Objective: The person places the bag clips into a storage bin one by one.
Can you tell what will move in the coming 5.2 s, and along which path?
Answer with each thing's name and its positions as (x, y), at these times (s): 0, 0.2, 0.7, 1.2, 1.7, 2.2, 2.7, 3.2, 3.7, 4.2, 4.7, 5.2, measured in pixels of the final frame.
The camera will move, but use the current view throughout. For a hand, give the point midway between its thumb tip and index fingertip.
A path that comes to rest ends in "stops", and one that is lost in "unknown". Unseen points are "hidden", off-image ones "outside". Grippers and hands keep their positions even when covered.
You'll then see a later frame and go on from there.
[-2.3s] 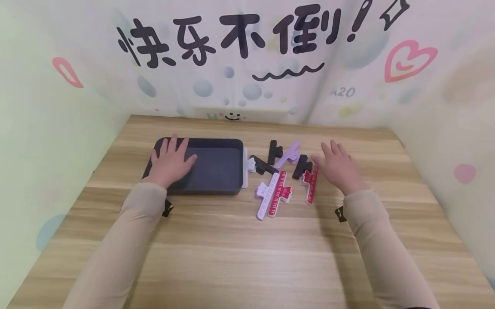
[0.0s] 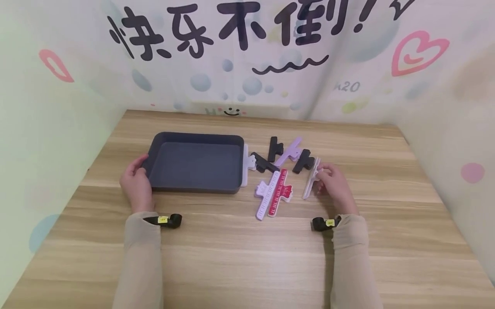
long white bag clip with a red face: (312, 179) (313, 178) (312, 178) (313, 177) (313, 176) (313, 176) (315, 169) (307, 161) (287, 155) (271, 156) (255, 157) (250, 160)
right hand: (316, 172) (316, 172) (316, 170) (316, 171) (316, 169) (316, 169) (321, 165) (312, 159) (293, 154) (280, 152) (264, 152) (258, 156)

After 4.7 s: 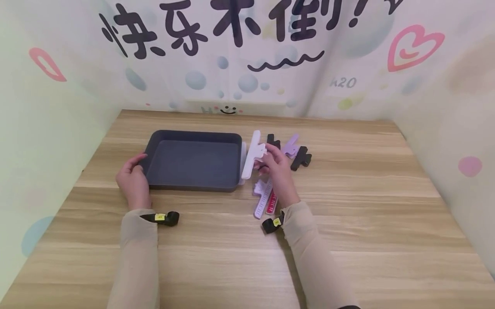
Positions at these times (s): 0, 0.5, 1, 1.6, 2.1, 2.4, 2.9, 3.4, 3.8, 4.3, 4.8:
long white bag clip with a red face: (252, 154) (247, 158) (234, 163) (233, 164) (231, 163) (230, 162) (229, 162) (230, 162) (229, 162) (229, 164) (223, 170)
right hand: (261, 150) (255, 154) (242, 158) (239, 160) (237, 160) (235, 160) (234, 161) (234, 162) stops

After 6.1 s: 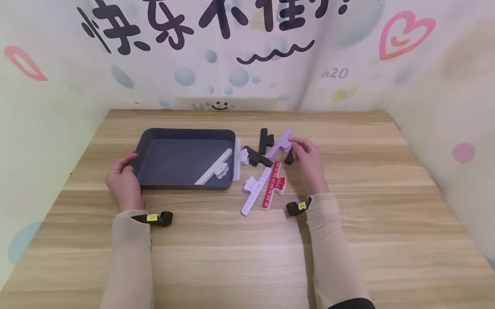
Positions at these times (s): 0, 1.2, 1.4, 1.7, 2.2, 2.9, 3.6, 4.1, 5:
short black bag clip: (292, 154) (292, 154) (292, 154) (294, 152) (294, 152) (295, 153) (299, 148) stops
right hand: (290, 141) (307, 146) (306, 148) (306, 147) (301, 147) (303, 146) (308, 144) stops

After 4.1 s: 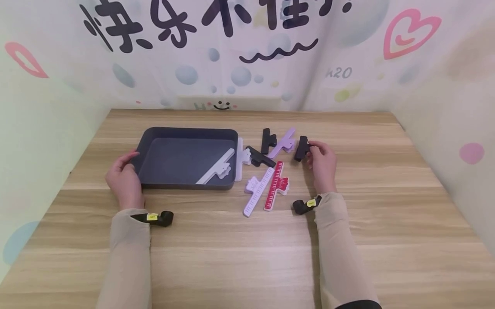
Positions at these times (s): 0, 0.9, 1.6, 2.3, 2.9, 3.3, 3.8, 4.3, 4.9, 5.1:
short black bag clip: (302, 149) (304, 146) (302, 144) (292, 142) (286, 143) (283, 142) (275, 142) (263, 145) (239, 148) (231, 150)
right hand: (310, 144) (311, 142) (309, 141) (299, 137) (293, 139) (290, 138) (282, 137) (269, 140) (245, 144) (237, 144)

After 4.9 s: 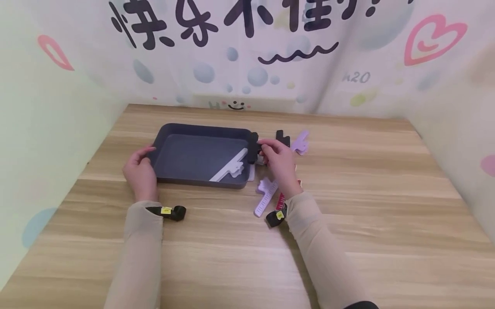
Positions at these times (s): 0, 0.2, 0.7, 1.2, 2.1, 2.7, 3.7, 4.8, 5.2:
short black bag clip: (254, 148) (246, 149) (234, 155) (234, 155) (235, 158) (236, 159) (234, 159) (227, 154) (227, 154)
right hand: (260, 144) (252, 144) (239, 152) (239, 153) (239, 154) (238, 154) (236, 155) (238, 158) (249, 149)

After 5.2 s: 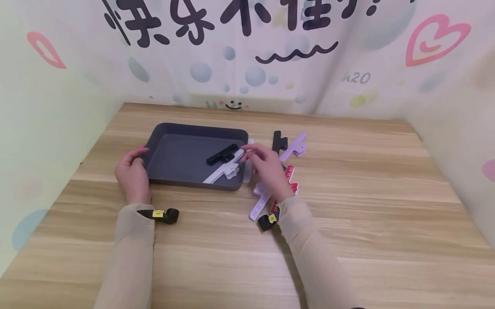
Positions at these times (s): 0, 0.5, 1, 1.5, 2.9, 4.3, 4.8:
right hand: (245, 150) (264, 142) (283, 140) (296, 145) (295, 148) (297, 146) (300, 146)

